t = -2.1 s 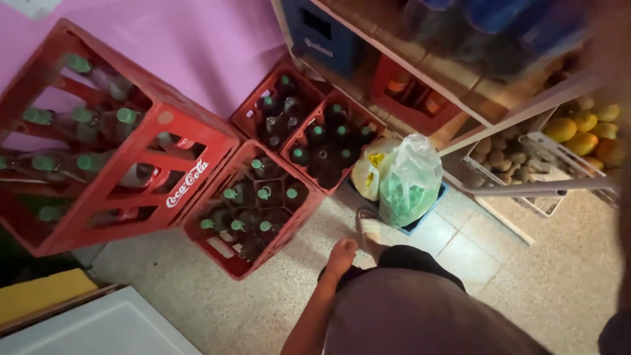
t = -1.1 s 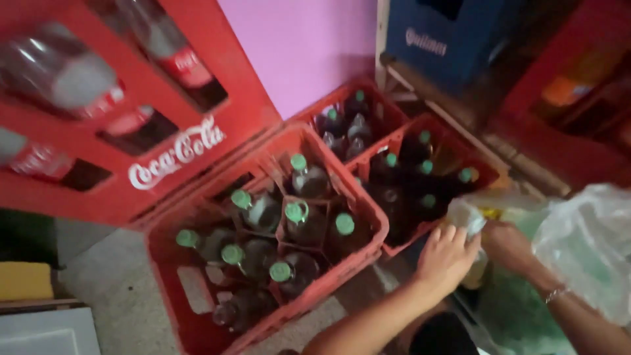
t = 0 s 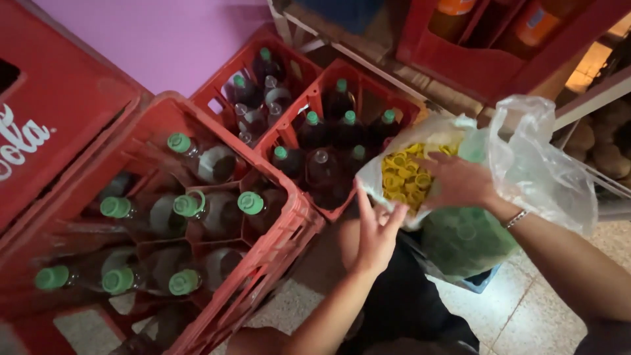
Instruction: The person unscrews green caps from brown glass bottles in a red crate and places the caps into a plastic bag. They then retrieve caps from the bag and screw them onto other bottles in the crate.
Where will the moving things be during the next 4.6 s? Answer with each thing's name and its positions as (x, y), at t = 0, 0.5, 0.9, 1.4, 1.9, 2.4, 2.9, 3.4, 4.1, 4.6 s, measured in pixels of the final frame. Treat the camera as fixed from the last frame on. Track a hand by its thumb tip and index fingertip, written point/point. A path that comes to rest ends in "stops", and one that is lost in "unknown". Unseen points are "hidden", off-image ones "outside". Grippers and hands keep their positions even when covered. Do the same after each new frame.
plastic bag of yellow caps: (406, 176) (405, 194) (403, 182) (388, 192) (353, 261) stops
bottle with orange label: (261, 212) (261, 212) (261, 212) (261, 212) (261, 212) (241, 235) (243, 231) (240, 233) (237, 233) (228, 233)
green bottle cap: (250, 203) (250, 203) (250, 203) (250, 203) (250, 203) (239, 195) (241, 190) (238, 183) (220, 197) (189, 186)
left hand: (401, 204)/(355, 180) (399, 252)/(359, 217) (414, 256)/(377, 217) (401, 257)/(393, 230) (253, 332)/(258, 315) (248, 229)/(241, 224) (252, 220)/(237, 210) (253, 212)/(241, 204) (250, 217)/(234, 200) (210, 188)/(201, 181)
right hand: (422, 208)/(410, 158) (452, 127)/(457, 87) (474, 111)/(461, 73) (434, 155)/(425, 112) (223, 230)/(217, 210) (233, 227)/(217, 189) (240, 218)/(217, 190) (228, 190)/(224, 182) (209, 214)/(188, 202) (138, 196)/(151, 162)

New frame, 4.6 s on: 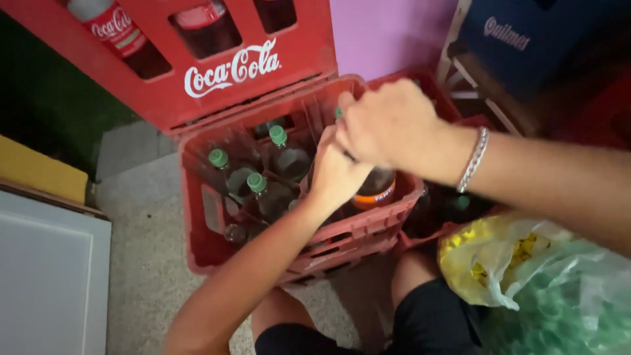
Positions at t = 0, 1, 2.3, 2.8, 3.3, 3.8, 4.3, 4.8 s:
left hand: (382, 146)/(369, 141) (382, 171)/(371, 162) (388, 162)/(368, 163) (385, 158)/(370, 150) (390, 165)/(380, 147) (388, 165)/(378, 144) (389, 171)/(382, 153) (385, 163)/(382, 147)
right hand: (338, 125)/(355, 107) (351, 159)/(356, 130) (345, 153)/(371, 138) (343, 141)/(336, 128) (339, 128)/(348, 118) (361, 149)/(332, 152) (344, 144)/(370, 138) (359, 155)/(349, 137)

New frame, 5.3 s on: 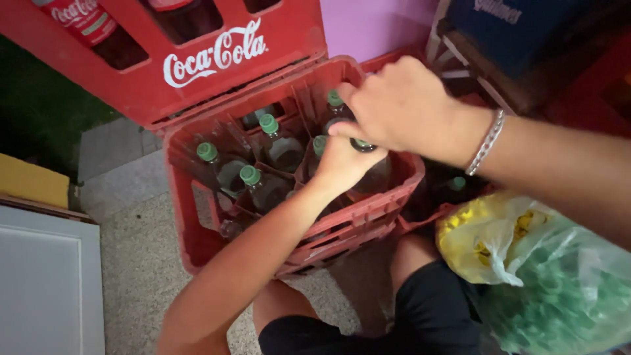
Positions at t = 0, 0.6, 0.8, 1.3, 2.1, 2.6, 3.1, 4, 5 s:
clear plastic bag of green caps: (562, 291) (562, 291) (562, 291) (624, 269) outside (625, 274) (627, 273) outside (610, 322)
bottle with orange label: (371, 176) (372, 173) (373, 169) (358, 174) (346, 173) (350, 174) (351, 175) (349, 179) (373, 177)
green bottle cap: (362, 137) (359, 130) (358, 114) (613, 168) hidden hidden hidden outside hidden
left hand: (388, 145)/(381, 140) (388, 144)/(379, 143) (385, 142)/(373, 149) (399, 164)/(395, 154) (388, 172)/(380, 160) (389, 173)/(384, 161) (389, 176)/(386, 165) (392, 183)/(385, 174) (381, 181)/(378, 160)
right hand: (334, 138)/(348, 103) (367, 135)/(336, 121) (365, 121)/(334, 127) (601, 179)/(570, 175) outside outside outside (605, 317)/(582, 313) unknown

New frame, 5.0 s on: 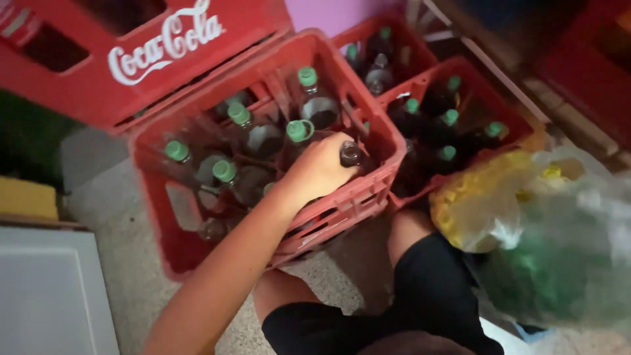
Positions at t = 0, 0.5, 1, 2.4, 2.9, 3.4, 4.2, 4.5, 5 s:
clear plastic bag of green caps: (591, 302) (557, 308) (457, 286) (426, 236) stops
green bottle cap with loose ring: (298, 130) (298, 130) (298, 130) (298, 130) (287, 128) (280, 132) (292, 131) stops
left hand: (356, 169)/(352, 146) (487, 350)/(485, 296) (348, 269)/(345, 262) (293, 175)/(280, 157) (316, 162)/(291, 144) (313, 157)/(296, 138) (316, 151)/(301, 137) (314, 153)/(303, 139) (315, 159)/(307, 144)

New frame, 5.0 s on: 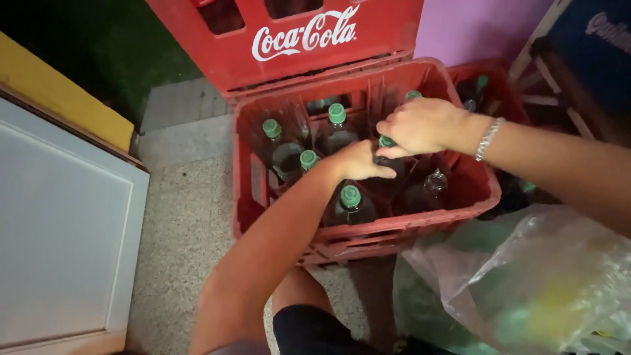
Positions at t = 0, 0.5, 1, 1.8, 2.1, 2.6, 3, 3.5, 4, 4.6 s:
green bottle cap with loose ring: (386, 141) (387, 141) (386, 144) (387, 142) (382, 138) (387, 144) (387, 144) (388, 139) (450, 187) (554, 267)
left hand: (400, 176)/(392, 159) (400, 176)/(391, 159) (400, 175)/(383, 163) (394, 171)/(383, 149) (399, 172)/(387, 156) (401, 174)/(390, 153) (401, 173)/(389, 156) (401, 174)/(391, 156) (398, 174)/(389, 160) (441, 182)/(442, 152)
right hand: (384, 154)/(400, 136) (375, 154)/(391, 136) (390, 153)/(393, 142) (389, 152)/(377, 142) (370, 152)/(395, 139) (382, 156)/(378, 146) (391, 153)/(395, 147) (375, 148)/(401, 141) (433, 121)/(397, 113) (559, 295)/(527, 251)

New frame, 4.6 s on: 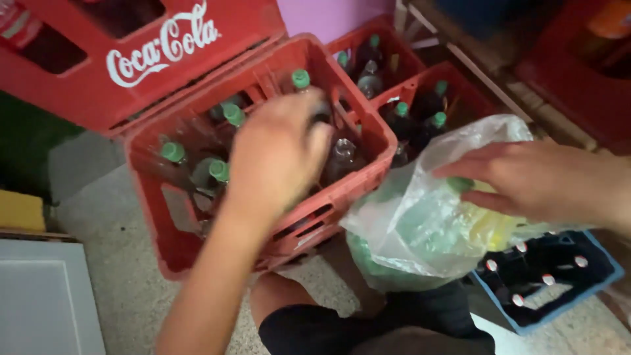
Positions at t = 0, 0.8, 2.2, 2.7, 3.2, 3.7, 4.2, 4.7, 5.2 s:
clear plastic bag of green caps: (424, 219) (425, 231) (408, 234) stops
left hand: (334, 146)/(328, 118) (387, 308)/(388, 311) (277, 204)/(264, 196) (294, 193)/(289, 177) (296, 193)/(290, 174) (294, 194)/(281, 190) (296, 196)/(283, 187) (287, 195)/(279, 190) (292, 197)/(280, 187)
right hand: (464, 206)/(432, 178) (463, 213)/(430, 175) (253, 190)/(265, 171) (255, 182)/(251, 166) (272, 188)/(229, 184) (264, 188)/(283, 163) (284, 185)/(280, 170) (267, 198)/(269, 170) (284, 180)/(271, 168)

